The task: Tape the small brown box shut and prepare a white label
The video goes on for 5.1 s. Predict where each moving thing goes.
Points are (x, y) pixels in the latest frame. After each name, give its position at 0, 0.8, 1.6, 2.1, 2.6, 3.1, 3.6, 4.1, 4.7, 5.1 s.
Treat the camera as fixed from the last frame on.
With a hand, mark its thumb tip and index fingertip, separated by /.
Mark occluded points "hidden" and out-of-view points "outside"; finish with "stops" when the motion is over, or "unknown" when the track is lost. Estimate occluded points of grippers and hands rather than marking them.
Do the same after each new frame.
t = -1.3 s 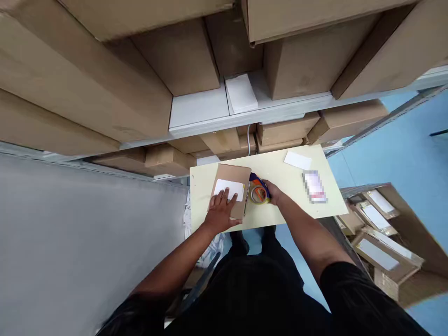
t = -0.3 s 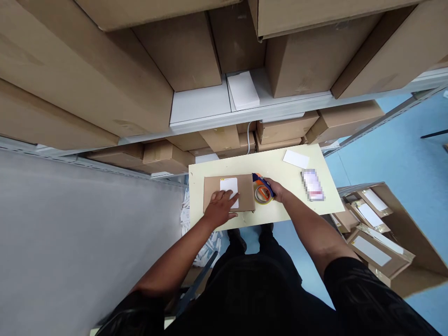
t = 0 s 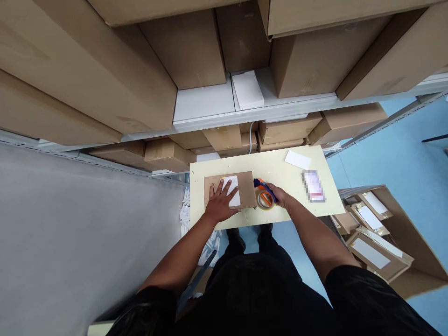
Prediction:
small brown cardboard box with white sticker: (229, 191) (234, 189) (237, 186) (238, 186) (239, 186) (237, 185) (236, 184) (237, 184) (237, 184) (239, 188)
blue and orange tape dispenser: (265, 195) (259, 181) (268, 224) (264, 230) (261, 235) (261, 227) (262, 233) (266, 230) (271, 227) (272, 229)
left hand: (240, 211)/(238, 187) (241, 217)/(238, 193) (245, 212)/(241, 188) (245, 212)/(241, 188) (246, 211)/(242, 188) (247, 208)/(241, 188) (249, 207)/(239, 186) (248, 207)/(241, 188) (247, 209)/(242, 191) (254, 241)/(257, 226)
right hand: (267, 184)/(264, 191) (260, 171)/(257, 179) (274, 212)/(265, 217) unknown

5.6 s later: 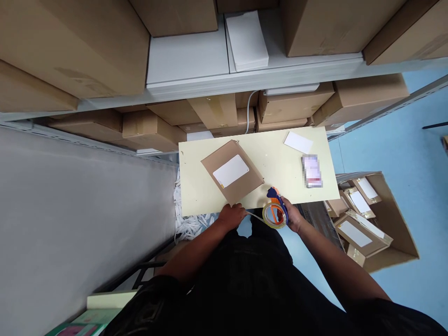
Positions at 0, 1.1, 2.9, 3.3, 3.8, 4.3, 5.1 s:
blue and orange tape dispenser: (276, 210) (264, 212) (289, 203) (270, 171) (276, 180) (264, 196) (283, 177)
left hand: (247, 214)/(242, 216) (237, 211)/(243, 210) (231, 207)/(226, 194) (242, 206)/(243, 206) (222, 201)/(222, 198) (228, 145)/(225, 138) (211, 180)/(206, 176)
right hand: (280, 197)/(272, 206) (257, 198)/(263, 209) (294, 185)/(288, 190) (281, 157)/(267, 162) (285, 168)/(270, 172) (274, 184)/(261, 195) (293, 169)/(291, 178)

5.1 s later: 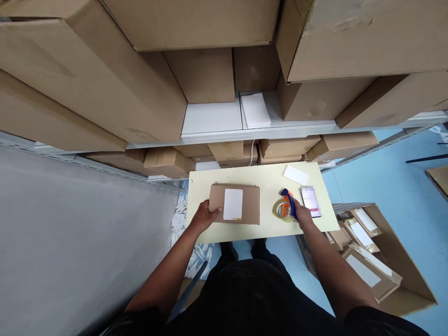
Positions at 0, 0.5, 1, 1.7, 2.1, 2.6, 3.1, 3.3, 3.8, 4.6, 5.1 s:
blue and orange tape dispenser: (286, 206) (287, 202) (222, 123) (210, 112) stops
left hand: (220, 208)/(215, 203) (219, 209)/(217, 201) (203, 220)/(202, 211) (207, 201)/(207, 197) (215, 191)/(218, 191) (218, 211)/(218, 208) (218, 213)/(215, 203) (211, 216)/(209, 206) (208, 209)/(208, 202) (304, 180)/(301, 180) (302, 179)/(300, 179)
right hand: (294, 199)/(293, 208) (289, 204)/(290, 195) (227, 123)/(227, 117) (259, 177)/(260, 180) (259, 185)/(253, 194) (261, 203)/(263, 198) (262, 212)/(265, 205) (267, 221)/(271, 214) (269, 228)/(269, 229) (297, 211)/(294, 213) (300, 214)/(297, 215)

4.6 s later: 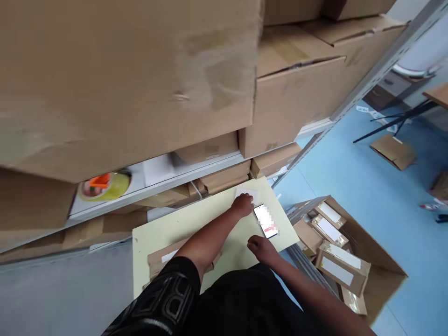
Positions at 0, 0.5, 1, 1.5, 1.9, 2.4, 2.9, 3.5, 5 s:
white label sheet: (250, 195) (250, 195) (247, 195) (247, 197) (249, 197) (250, 197) (252, 197) (268, 196) (104, 326)
left hand: (253, 205)/(252, 204) (254, 201)/(253, 201) (254, 199)/(250, 201) (239, 197)/(236, 195) (241, 197)/(237, 197) (241, 196)/(239, 198) (244, 195)/(243, 199) (256, 199)/(260, 192) outside
right hand: (249, 244)/(248, 247) (254, 245)/(252, 247) (253, 243)/(252, 245) (256, 241)/(254, 243) (255, 241)/(254, 244) (255, 241)/(254, 244) (259, 226)/(257, 229) (276, 196)/(278, 202) outside

